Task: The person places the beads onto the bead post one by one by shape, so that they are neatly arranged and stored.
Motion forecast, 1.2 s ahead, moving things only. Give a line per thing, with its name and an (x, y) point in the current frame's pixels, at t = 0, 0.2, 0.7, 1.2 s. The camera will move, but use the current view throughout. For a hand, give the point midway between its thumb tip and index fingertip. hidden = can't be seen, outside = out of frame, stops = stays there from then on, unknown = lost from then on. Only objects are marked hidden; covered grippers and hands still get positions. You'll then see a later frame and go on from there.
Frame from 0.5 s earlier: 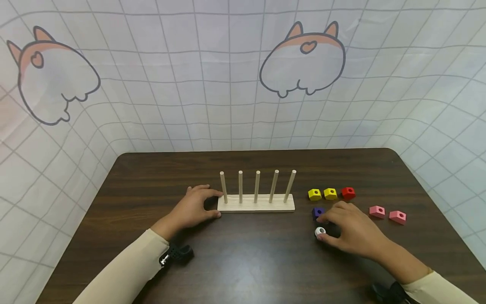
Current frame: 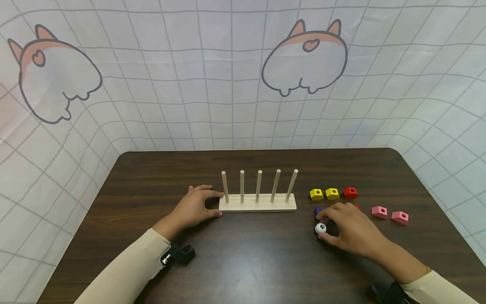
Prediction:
white round bead: (320, 229) (320, 219) (315, 189) (305, 165)
right hand: (315, 226) (315, 218) (312, 188) (303, 167)

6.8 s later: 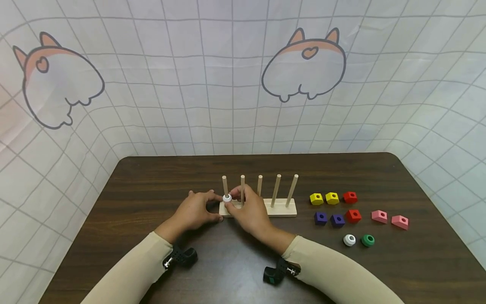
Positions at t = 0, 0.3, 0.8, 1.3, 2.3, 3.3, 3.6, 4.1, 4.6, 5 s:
white round bead: (349, 240) (349, 240) (349, 240) (349, 240) hidden (352, 241) (352, 240) (335, 223) (313, 197) (301, 181)
right hand: (229, 197) (229, 199) (234, 196) (256, 206) (325, 224) (340, 238) (341, 238) (328, 223) (308, 197) (298, 183)

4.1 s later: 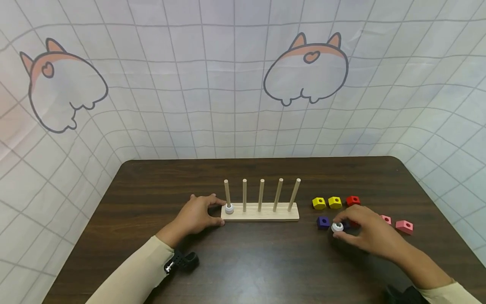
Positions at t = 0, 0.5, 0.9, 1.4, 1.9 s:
white round bead: (337, 227) (315, 200) (302, 184) (290, 172) (272, 170)
right hand: (331, 227) (310, 200) (299, 186) (287, 174) (269, 171)

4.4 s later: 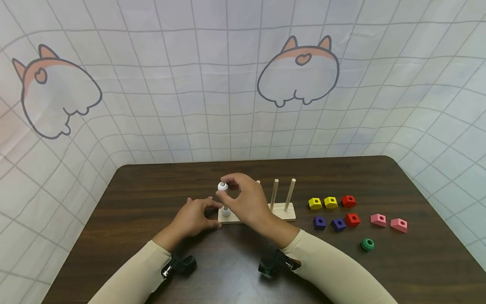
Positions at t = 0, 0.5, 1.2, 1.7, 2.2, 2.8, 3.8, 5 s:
white round bead: (222, 187) (223, 192) (225, 201) (225, 205) stops
right hand: (221, 186) (223, 184) (225, 196) (226, 199) (236, 200) (270, 214) (336, 217) (360, 240)

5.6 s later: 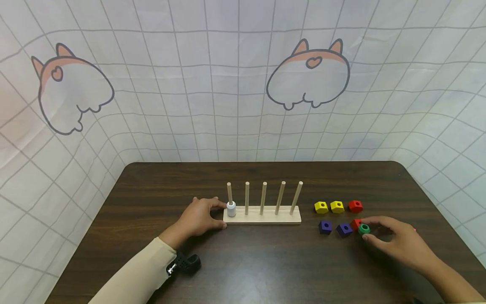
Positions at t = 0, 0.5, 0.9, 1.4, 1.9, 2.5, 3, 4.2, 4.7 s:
green round bead: (364, 229) (344, 210) (331, 200) (320, 190) (310, 181) (296, 178) (278, 178) (250, 175) (238, 177)
right hand: (357, 227) (339, 210) (327, 200) (318, 192) (308, 183) (294, 180) (277, 179) (250, 177) (239, 178)

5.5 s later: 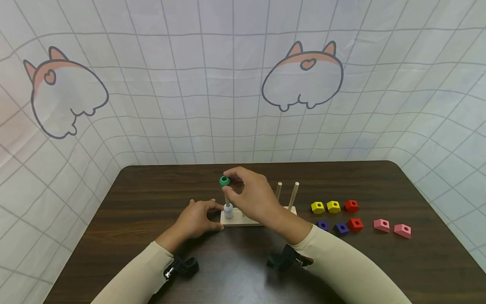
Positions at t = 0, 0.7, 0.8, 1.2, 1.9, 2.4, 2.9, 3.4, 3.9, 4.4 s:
green round bead: (225, 181) (226, 189) (226, 192) (226, 193) (227, 202) stops
right hand: (224, 181) (226, 189) (226, 191) (231, 183) (232, 192) (242, 202) (261, 209) (290, 215) (311, 218) (319, 225)

